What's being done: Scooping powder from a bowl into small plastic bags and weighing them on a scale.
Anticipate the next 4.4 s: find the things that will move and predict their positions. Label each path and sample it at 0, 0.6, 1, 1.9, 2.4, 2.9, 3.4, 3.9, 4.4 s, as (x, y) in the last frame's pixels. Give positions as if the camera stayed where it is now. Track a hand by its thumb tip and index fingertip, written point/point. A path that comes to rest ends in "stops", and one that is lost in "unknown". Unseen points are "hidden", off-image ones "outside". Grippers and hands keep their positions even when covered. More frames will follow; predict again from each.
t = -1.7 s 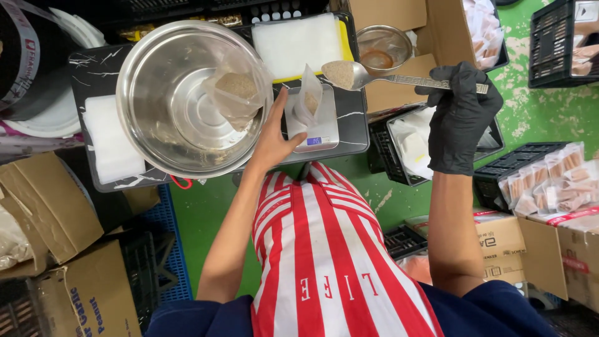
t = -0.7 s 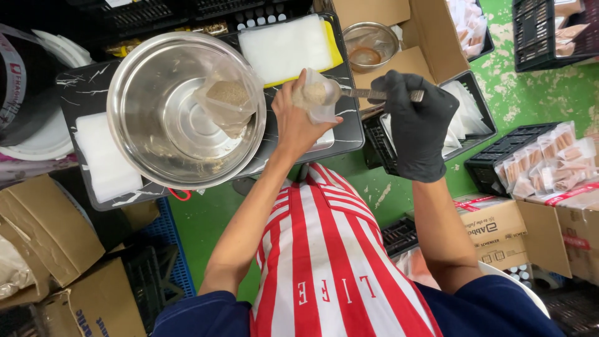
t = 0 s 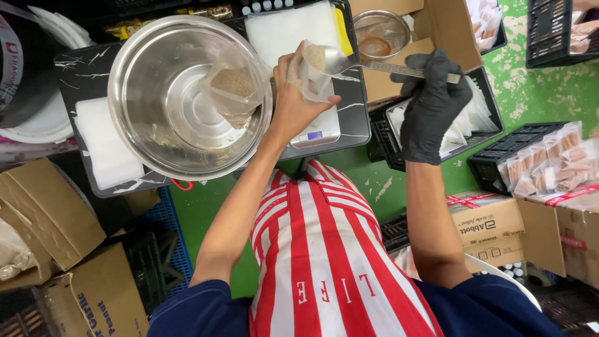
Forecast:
metal spoon: (384, 67) (385, 40) (273, 78) (259, 83) (259, 78) (256, 83) stops
small clear plastic bag: (314, 71) (203, 79) (150, 90) (176, 107) (177, 99) stops
silver digital scale: (318, 122) (318, 122) (318, 122) (318, 122) (318, 122) (316, 111) (311, 116) (337, 126) (260, 167)
left hand: (337, 99)/(301, 41) (253, 123)/(198, 41) (190, 118)/(140, 71) (207, 149)/(194, 151) (237, 156)/(236, 140) (251, 156)/(246, 130) (294, 140)/(275, 125) (305, 144)/(299, 130) (192, 179)/(196, 160)
right hand: (441, 54)/(421, 68) (450, 23)/(425, 40) (282, 64)/(278, 76) (255, 96)/(250, 87) (260, 80)/(258, 76) (320, 112)/(340, 107) (332, 116)/(338, 118) (348, 131)/(353, 131) (271, 173)/(271, 173)

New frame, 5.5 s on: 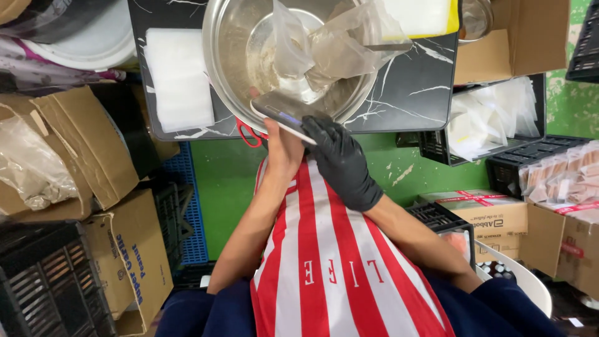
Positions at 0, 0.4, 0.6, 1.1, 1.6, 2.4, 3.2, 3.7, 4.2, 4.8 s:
small clear plastic bag: (290, 45) (290, 45) (290, 45) (290, 45) (290, 45) (290, 45) (290, 45) (290, 45) (301, 61) (291, 47)
silver digital scale: (288, 116) (286, 120) (283, 123) (274, 132) (286, 144) (280, 137) (425, 109) (407, 91) (415, 98) (415, 98)
large steel bowl: (290, 49) (290, 49) (290, 49) (290, 49) (290, 49) (290, 49) (290, 46) (301, 65) stops
left hand: (257, 114)/(278, 91) (246, 136)/(262, 92) (241, 132)/(258, 93) (231, 127)/(257, 99) (260, 123)/(268, 111) (246, 143)/(243, 123) (366, 120)/(365, 96) (379, 118)/(379, 93) (331, 78)/(290, 33) (310, 67)/(272, 12)
right hand: (314, 140)/(304, 121) (299, 157)/(292, 138) (291, 159)/(288, 140) (303, 146)/(288, 106) (299, 148)/(280, 119) (307, 102)/(302, 86) (438, 111)/(457, 96) (421, 89)/(440, 75) (384, 34)/(373, 31) (385, 39)/(402, 30)

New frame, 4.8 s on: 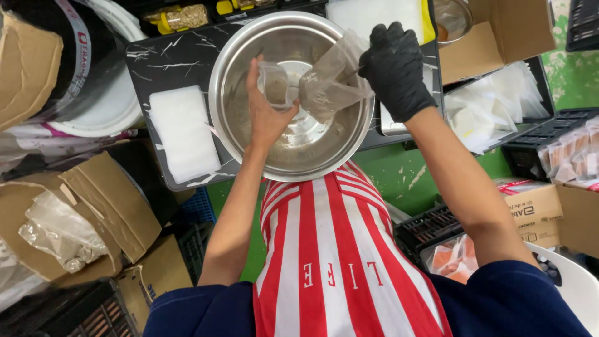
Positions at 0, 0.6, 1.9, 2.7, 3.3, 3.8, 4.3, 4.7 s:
metal spoon: (358, 68) (359, 76) hidden hidden (398, 73) (401, 75) (402, 75) (409, 72)
small clear plastic bag: (275, 86) (273, 84) (279, 82) (279, 82) (279, 82) (275, 72) (272, 75) (311, 101)
large clear bag of powder: (332, 80) (341, 82) (337, 80) (336, 79) (347, 82) stops
left hand: (297, 99)/(252, 60) (300, 98)/(247, 56) (259, 123)/(220, 111) (310, 95)/(302, 94) (322, 122)/(257, 93) (303, 89)/(262, 47) (296, 92)/(263, 45) (322, 118)/(311, 66)
right hand: (363, 60)/(376, 50) (413, 68)/(459, 49) (358, 62)/(384, 70) (352, 83)/(354, 84) (404, 61)/(400, 63) (417, 63)/(410, 66) (433, 63)/(411, 68) (442, 60)/(419, 67)

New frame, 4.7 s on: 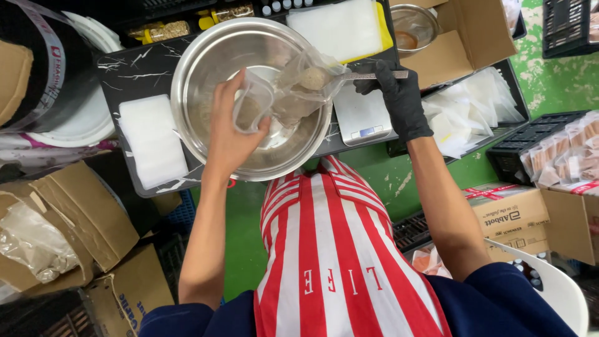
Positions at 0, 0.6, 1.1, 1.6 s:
metal spoon: (356, 76) (364, 59) (363, 67) (362, 63)
small clear plastic bag: (252, 103) (376, 114) (378, 108) (378, 108)
left hand: (265, 119)/(246, 69) (387, 127)/(377, 84) (376, 159)/(347, 109) (341, 147)/(335, 137)
right hand: (376, 62)/(360, 70) (387, 45)/(368, 48) (378, 50)/(361, 55) (379, 47)/(361, 52)

